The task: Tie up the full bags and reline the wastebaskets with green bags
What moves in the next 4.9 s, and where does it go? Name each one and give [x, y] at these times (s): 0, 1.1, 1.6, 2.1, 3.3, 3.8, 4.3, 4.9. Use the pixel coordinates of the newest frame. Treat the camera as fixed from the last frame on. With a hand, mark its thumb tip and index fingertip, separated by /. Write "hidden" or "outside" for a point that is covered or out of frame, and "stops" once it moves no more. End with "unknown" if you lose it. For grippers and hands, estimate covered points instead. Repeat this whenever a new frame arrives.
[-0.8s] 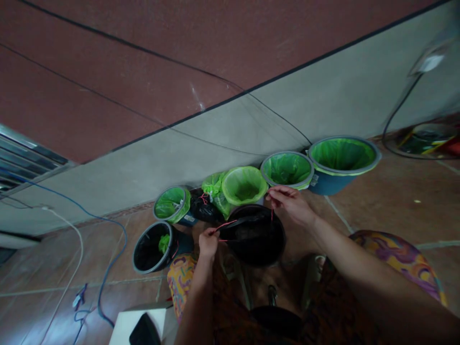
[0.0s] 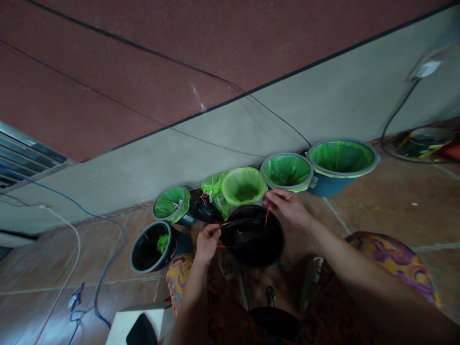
black trash bag with red drawstring: [252, 234] [257, 239] stops
left hand: [222, 230]/[220, 227] [253, 225]/[257, 228] [258, 228]/[261, 232] [255, 224]/[256, 233] [250, 230]/[257, 228] [247, 229]/[253, 228] [245, 226]/[249, 227] [244, 227]/[248, 230]
right hand: [266, 192]/[265, 198] [249, 210]/[246, 216] [251, 213]/[243, 218] [249, 215]/[247, 204] [255, 225]/[245, 227] [254, 224]/[250, 227] [250, 214]/[249, 214] [250, 212]/[255, 224]

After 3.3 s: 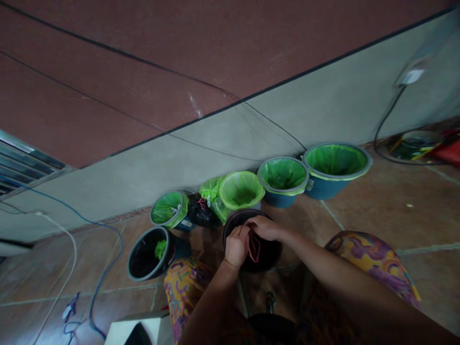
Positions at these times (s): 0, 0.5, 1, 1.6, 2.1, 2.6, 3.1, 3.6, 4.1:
left hand: [247, 234]/[254, 233] [244, 233]/[250, 232] [242, 231]/[247, 232] [241, 231]/[245, 235] [232, 248]/[236, 250] [241, 235]/[242, 239] [258, 235]/[254, 236] [250, 227]/[252, 231] [248, 232]/[244, 230]
right hand: [252, 230]/[242, 231] [251, 229]/[247, 231] [247, 218]/[246, 219] [247, 216]/[252, 228] [258, 219]/[263, 225] [253, 207]/[256, 210] [244, 218]/[250, 225] [251, 233]/[245, 235] [250, 233]/[250, 238]

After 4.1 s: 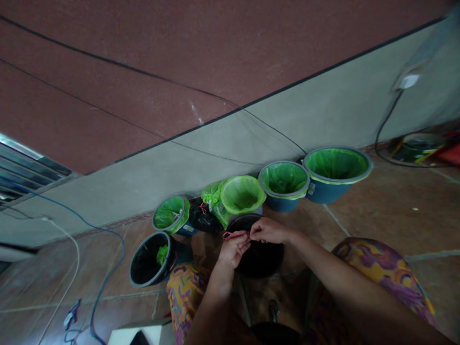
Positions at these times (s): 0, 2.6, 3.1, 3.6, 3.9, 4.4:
black trash bag with red drawstring: [258, 254] [239, 250] [200, 206] [193, 204] [196, 202] [204, 204]
left hand: [249, 236]/[246, 234] [239, 224]/[245, 227] [185, 217]/[176, 209] [199, 212]/[191, 207] [204, 212]/[198, 205] [209, 215]/[203, 208]

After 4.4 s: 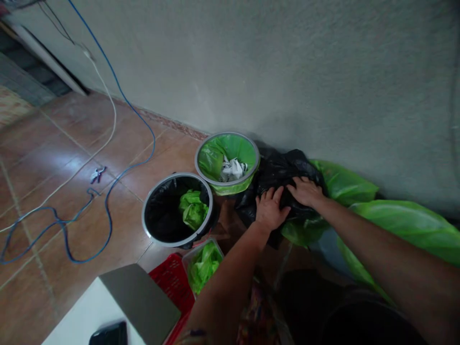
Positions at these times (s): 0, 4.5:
black trash bag with red drawstring: [285, 182] [306, 197]
left hand: [287, 209]/[281, 188] [242, 289]/[240, 282]
right hand: [287, 184]/[291, 181] [405, 265]/[395, 269]

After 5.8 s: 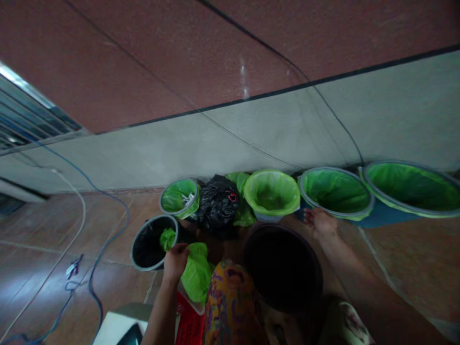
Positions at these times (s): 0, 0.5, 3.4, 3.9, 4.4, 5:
green plastic bin liner: [196, 271] [167, 281] hidden hidden [288, 222] [307, 266]
crumpled green plastic bag: hidden outside [235, 232] [217, 255] [187, 296] [187, 296]
left hand: [189, 252]/[190, 251] [110, 271]/[122, 268] [219, 248]/[220, 245] unknown
right hand: [305, 205]/[307, 207] [184, 243]/[178, 240] unknown

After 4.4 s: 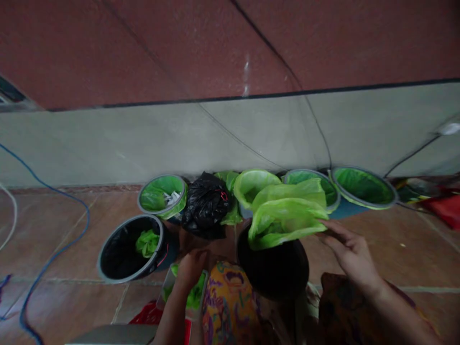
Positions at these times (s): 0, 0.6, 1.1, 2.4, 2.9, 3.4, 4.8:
green plastic bin liner: [287, 214] [334, 243] [291, 319] outside outside [404, 339] [240, 257]
left hand: [211, 246]/[212, 243] [324, 295]/[302, 271] outside outside/[313, 343] outside [234, 329]/[229, 285] [52, 229]/[67, 212]
right hand: [317, 232]/[310, 225] outside [369, 239]/[342, 220] outside unknown

